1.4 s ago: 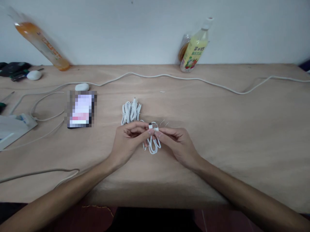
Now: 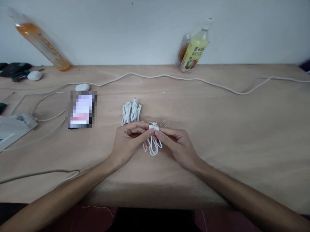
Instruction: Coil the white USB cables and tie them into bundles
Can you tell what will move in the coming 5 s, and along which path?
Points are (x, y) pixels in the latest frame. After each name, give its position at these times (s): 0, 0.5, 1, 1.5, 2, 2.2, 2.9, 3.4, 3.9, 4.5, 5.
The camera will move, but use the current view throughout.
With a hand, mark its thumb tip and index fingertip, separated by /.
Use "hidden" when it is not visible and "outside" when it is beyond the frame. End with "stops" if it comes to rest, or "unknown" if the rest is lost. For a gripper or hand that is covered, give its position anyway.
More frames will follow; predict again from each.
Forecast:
white USB cable: (154, 140) (154, 142) (154, 141) (155, 135) (162, 132) (164, 134) (158, 135) (158, 137) (158, 135) (159, 138) (159, 133)
left hand: (160, 133)/(152, 130) (159, 133)/(152, 130) (159, 134)/(151, 130) (152, 129)/(148, 114) (155, 137)/(147, 115) (155, 130)/(158, 123) (150, 135)/(159, 126) (155, 130)/(164, 136) (154, 126)/(159, 131) (167, 148)/(169, 138) (154, 132)/(163, 124)
right hand: (154, 133)/(146, 142) (154, 133)/(147, 142) (154, 133)/(147, 142) (163, 124)/(153, 126) (173, 118)/(167, 123) (174, 118)/(167, 125) (170, 123)/(167, 126) (170, 120)/(166, 129) (154, 137)/(170, 133) (155, 132)/(174, 136) (160, 125)/(176, 132)

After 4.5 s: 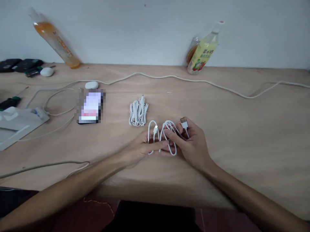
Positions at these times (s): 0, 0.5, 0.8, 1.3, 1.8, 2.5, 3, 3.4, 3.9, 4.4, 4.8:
white USB cable: (166, 136) (166, 132) (166, 129) (165, 132) (165, 134) (165, 133) (164, 134) (165, 134) (162, 130) stops
left hand: (175, 146)/(176, 136) (160, 130)/(169, 123) (157, 128)/(166, 117) (160, 128)/(175, 127) (163, 129)/(174, 130) (161, 128)/(176, 125) (164, 129)/(176, 129) (165, 129)/(176, 129) (158, 123)/(169, 117) (159, 127)/(171, 118) (155, 123)/(169, 118)
right hand: (163, 130)/(181, 135) (168, 123)/(183, 131) (172, 121)/(186, 129) (167, 126)/(186, 131) (166, 129)/(187, 131) (166, 128)/(186, 131) (165, 129)/(185, 133) (166, 129)/(185, 134) (172, 123)/(188, 131) (174, 130)/(184, 133) (173, 127)/(184, 135)

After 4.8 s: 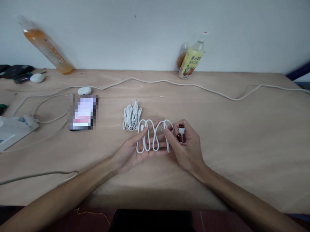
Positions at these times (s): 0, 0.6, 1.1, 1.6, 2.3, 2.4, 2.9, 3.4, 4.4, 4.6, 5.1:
white USB cable: (155, 135) (156, 135) (154, 134) (151, 131) (151, 130) (152, 130) (153, 132) (154, 131) (158, 133) stops
left hand: (149, 127)/(162, 121) (152, 128)/(163, 120) (150, 127)/(160, 117) (145, 124)/(153, 114) (144, 124)/(149, 112) (145, 125)/(151, 113) (143, 124)/(158, 117) (143, 120)/(159, 117) (153, 131)/(158, 116) (152, 130)/(159, 116) (150, 128)/(157, 116)
right hand: (166, 130)/(177, 138) (164, 129)/(180, 136) (165, 123)/(175, 131) (173, 115)/(167, 127) (172, 120)/(168, 130) (171, 122)/(167, 130) (163, 132)/(162, 134) (164, 129)/(163, 134) (160, 134)/(170, 138) (160, 133)/(169, 139) (160, 133)/(167, 139)

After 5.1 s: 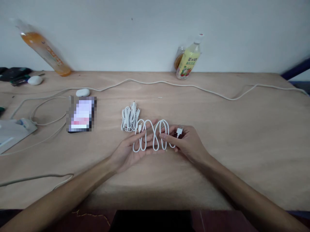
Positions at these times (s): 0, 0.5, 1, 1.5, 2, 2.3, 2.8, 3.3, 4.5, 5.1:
right hand: (157, 134)/(164, 140) (156, 135)/(165, 140) (155, 136)/(163, 140) (155, 137)/(162, 140) (155, 137)/(162, 139) (155, 137)/(163, 140) (155, 136)/(162, 139) (164, 125)/(169, 143) (156, 136)/(162, 138) (156, 136)/(163, 138)

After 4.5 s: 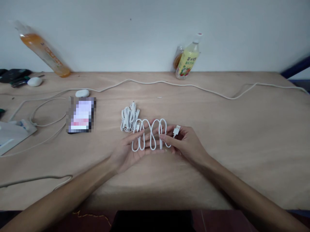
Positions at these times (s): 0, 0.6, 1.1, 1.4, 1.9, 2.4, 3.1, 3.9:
left hand: (147, 129)/(153, 117) (144, 127)/(156, 118) (145, 128)/(157, 119) (143, 126)/(157, 119) (131, 120)/(157, 120) stops
right hand: (156, 135)/(161, 138) (156, 136)/(163, 138) (156, 136)/(163, 138) (163, 126)/(167, 138) (174, 117)/(166, 133) (172, 121)/(166, 133) (165, 123)/(162, 136) (168, 121)/(162, 136)

